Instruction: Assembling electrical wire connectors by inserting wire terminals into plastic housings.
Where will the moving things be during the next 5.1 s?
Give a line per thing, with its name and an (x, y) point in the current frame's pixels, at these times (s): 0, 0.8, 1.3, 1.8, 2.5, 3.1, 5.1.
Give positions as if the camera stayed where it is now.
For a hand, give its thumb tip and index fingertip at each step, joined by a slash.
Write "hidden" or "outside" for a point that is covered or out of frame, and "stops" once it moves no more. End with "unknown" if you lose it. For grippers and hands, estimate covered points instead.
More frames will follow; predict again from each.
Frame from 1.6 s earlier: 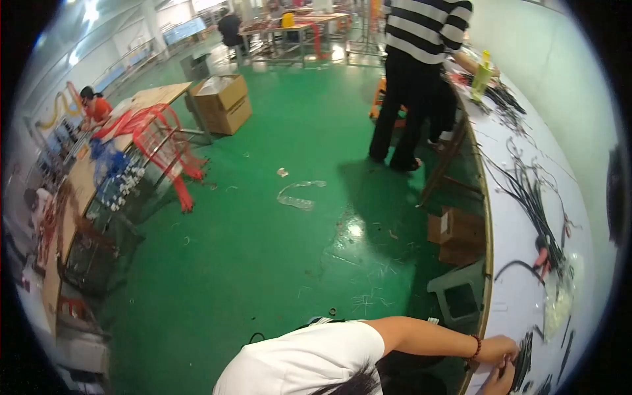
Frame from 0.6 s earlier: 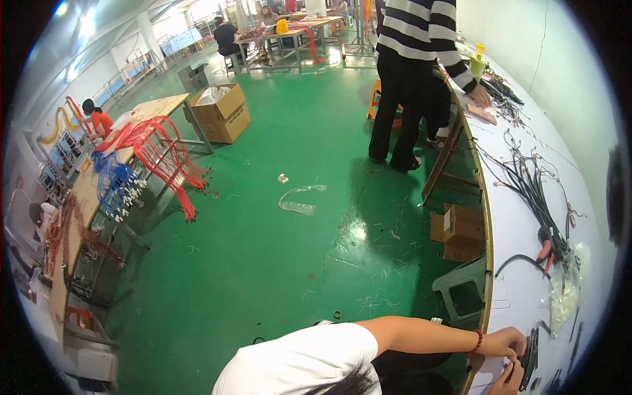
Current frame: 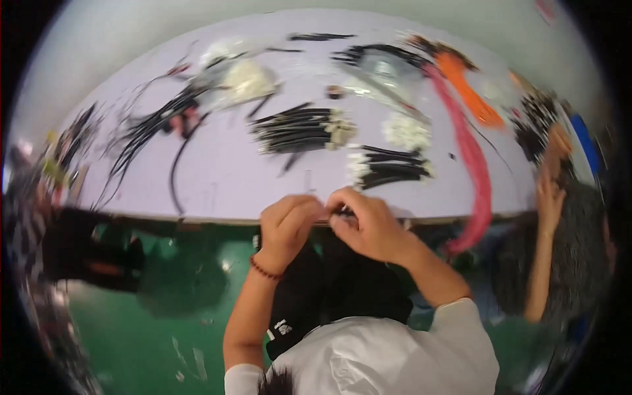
short black sleeved cable: (346, 210) (410, 259) (409, 260) (404, 264) (404, 270) (402, 283) (424, 262)
left hand: (318, 212)/(320, 206) (398, 260)/(401, 248) (399, 261)/(401, 252) (394, 269)/(396, 261) (392, 274)/(394, 274) (396, 287)/(394, 278) (401, 210)/(411, 195)
right hand: (339, 212)/(335, 201) (413, 262)/(415, 257) (409, 264)/(414, 259) (404, 267)/(413, 263) (404, 276)/(407, 267) (401, 279)/(411, 279) (422, 231)/(420, 229)

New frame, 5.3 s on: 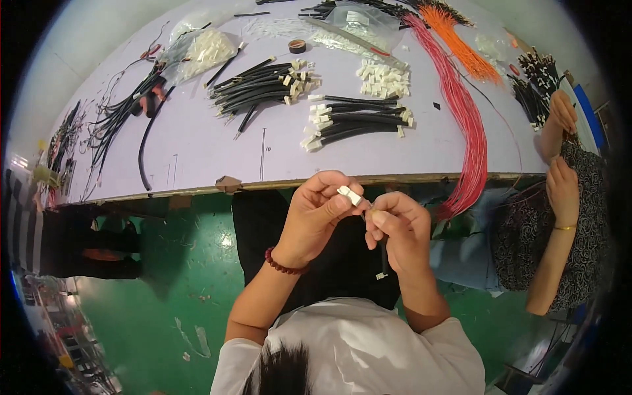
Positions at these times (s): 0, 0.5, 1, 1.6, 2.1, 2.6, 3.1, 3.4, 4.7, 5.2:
short black sleeved cable: (383, 251) (380, 269) (392, 269) (381, 235) (374, 238) (362, 238) (369, 266) (372, 266) (368, 140) (367, 144)
white plastic connector housing: (350, 195) (350, 229) (349, 228) (349, 229) (344, 229) (339, 230) (344, 234) (346, 233) (324, 152) (327, 153)
left hand: (342, 197)/(347, 181) (344, 234)/(352, 220) (347, 232)/(350, 220) (348, 234)/(354, 222) (342, 233)/(347, 222) (339, 233)/(341, 222) (344, 239)/(345, 227) (347, 237)/(347, 226) (329, 156)/(326, 146) (331, 156)/(335, 144)
right hand: (377, 212)/(371, 213) (369, 238)/(366, 236) (365, 236)/(361, 235) (363, 236)/(362, 234) (357, 237)/(353, 237) (356, 237)/(359, 217) (357, 237)/(372, 232) (359, 236)/(374, 231) (372, 72)/(367, 68) (316, 67)/(314, 68)

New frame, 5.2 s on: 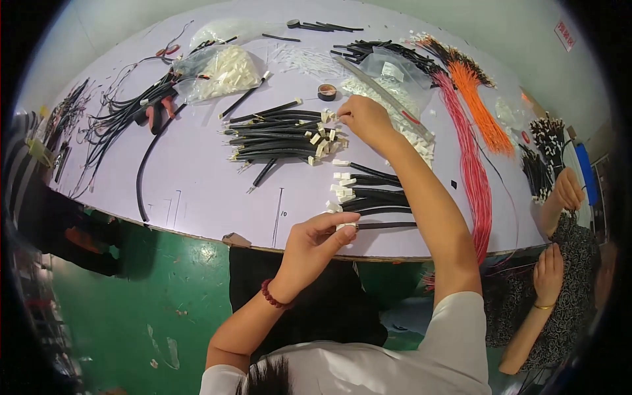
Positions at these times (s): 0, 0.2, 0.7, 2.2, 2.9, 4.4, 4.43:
short black sleeved cable: (387, 225) (388, 224) (378, 240) hidden (409, 325) (372, 329) (371, 329)
white plastic connector housing: (347, 227) (345, 227) (352, 234) hidden (389, 312) (360, 324) (358, 324)
left hand: (351, 232)/(356, 218) (349, 229)/(354, 217) (360, 240)/(362, 227) (368, 308)/(369, 308) (378, 308)/(383, 295) (356, 319)/(356, 319) (354, 319)/(353, 317)
right hand: (343, 118)/(341, 118) (349, 120)/(347, 119) (377, 233)/(380, 225) (376, 315)/(381, 305) (392, 314)/(399, 309) (363, 330)/(367, 322) (361, 330)/(366, 322)

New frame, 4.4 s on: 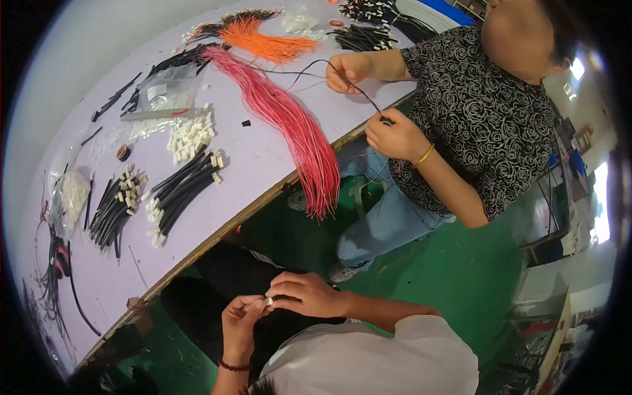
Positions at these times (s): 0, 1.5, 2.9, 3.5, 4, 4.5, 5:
short black sleeved cable: (286, 297) hidden (258, 281) (224, 272) (160, 185) (151, 190) hidden
white plastic connector housing: (269, 301) (254, 308) (225, 302) (203, 282) (145, 196) (147, 197) hidden
left hand: (261, 300)/(264, 298) (261, 305)/(264, 307) (216, 300)/(225, 304) (195, 285)/(206, 284) (120, 235)/(120, 224) (127, 219)/(121, 211) (128, 213)/(126, 211)
right hand: (275, 305)/(271, 296) (270, 310)/(261, 299) (297, 216)/(285, 208) (236, 279)/(209, 244) (184, 185)/(178, 178) (167, 188)/(163, 182) (137, 204)/(129, 200)

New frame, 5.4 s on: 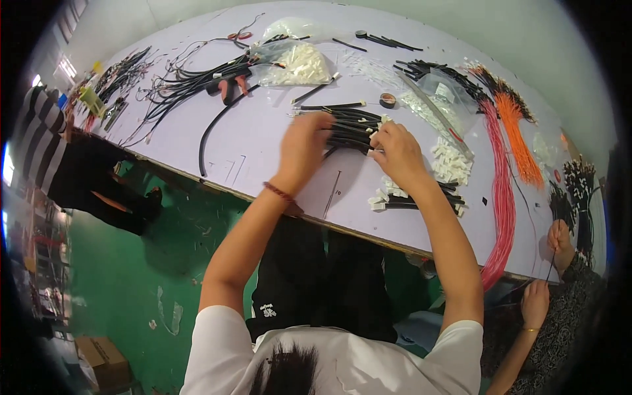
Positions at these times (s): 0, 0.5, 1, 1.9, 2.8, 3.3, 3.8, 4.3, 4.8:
short black sleeved cable: (348, 144) (335, 144) (369, 175) (384, 264) (380, 304) (371, 312) (371, 305) stops
left hand: (326, 137)/(330, 125) (294, 139)/(298, 132) (320, 180)/(324, 163) (356, 246)/(363, 240) (365, 299)/(366, 295) (359, 310)/(353, 310) (357, 302)/(357, 296) (363, 302)/(364, 295) (361, 294)/(362, 290)
right hand: (377, 154)/(378, 146) (372, 162)/(375, 155) (408, 193)/(409, 187) (404, 299)/(406, 292) (375, 306)/(381, 298) (377, 310)/(381, 311) (370, 312)/(377, 300) (367, 308)/(371, 299) (368, 308)/(371, 300)

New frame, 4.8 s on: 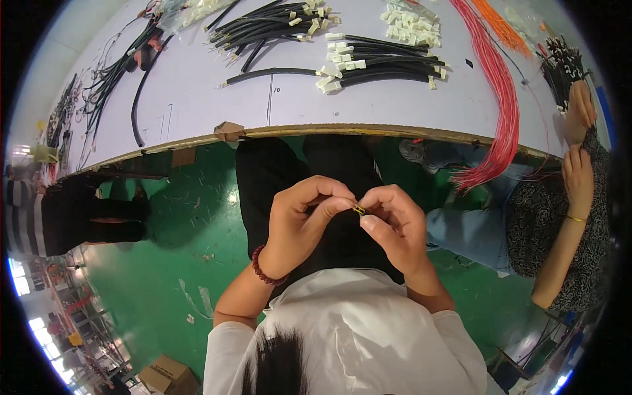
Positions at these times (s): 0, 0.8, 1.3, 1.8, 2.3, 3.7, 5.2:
short black sleeved cable: (362, 210) (359, 198) (368, 190) (454, 167) (453, 159) (416, 188) (394, 183)
white plastic connector housing: hidden hidden hidden hidden hidden (385, 179) (359, 174)
left hand: (347, 203)/(347, 198) (346, 200)/(343, 169) (359, 189)/(358, 189) (423, 55)/(414, 58) (382, 22)/(385, 12) (360, 173)/(382, 166) (349, 173)/(355, 168)
right hand: (362, 220)/(363, 208) (368, 200)/(364, 198) (369, 199)/(372, 195) (454, 133)/(453, 129) (447, 120)/(448, 120) (395, 181)/(396, 181) (378, 182)/(379, 172)

